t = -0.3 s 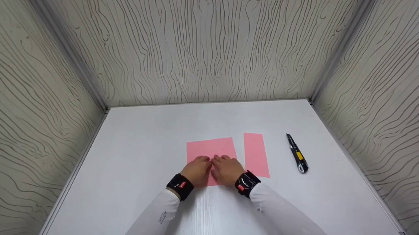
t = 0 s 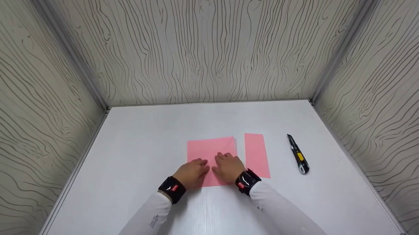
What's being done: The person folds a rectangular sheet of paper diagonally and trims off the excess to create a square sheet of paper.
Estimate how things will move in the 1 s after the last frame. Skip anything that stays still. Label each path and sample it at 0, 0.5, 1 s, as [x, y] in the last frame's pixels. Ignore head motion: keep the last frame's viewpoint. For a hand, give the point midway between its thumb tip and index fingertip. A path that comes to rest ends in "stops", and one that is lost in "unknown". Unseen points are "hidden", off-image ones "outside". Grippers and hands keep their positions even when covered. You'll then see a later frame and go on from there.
left hand: [213, 175] [202, 190] [194, 195]
right hand: [220, 167] [228, 158] [234, 150]

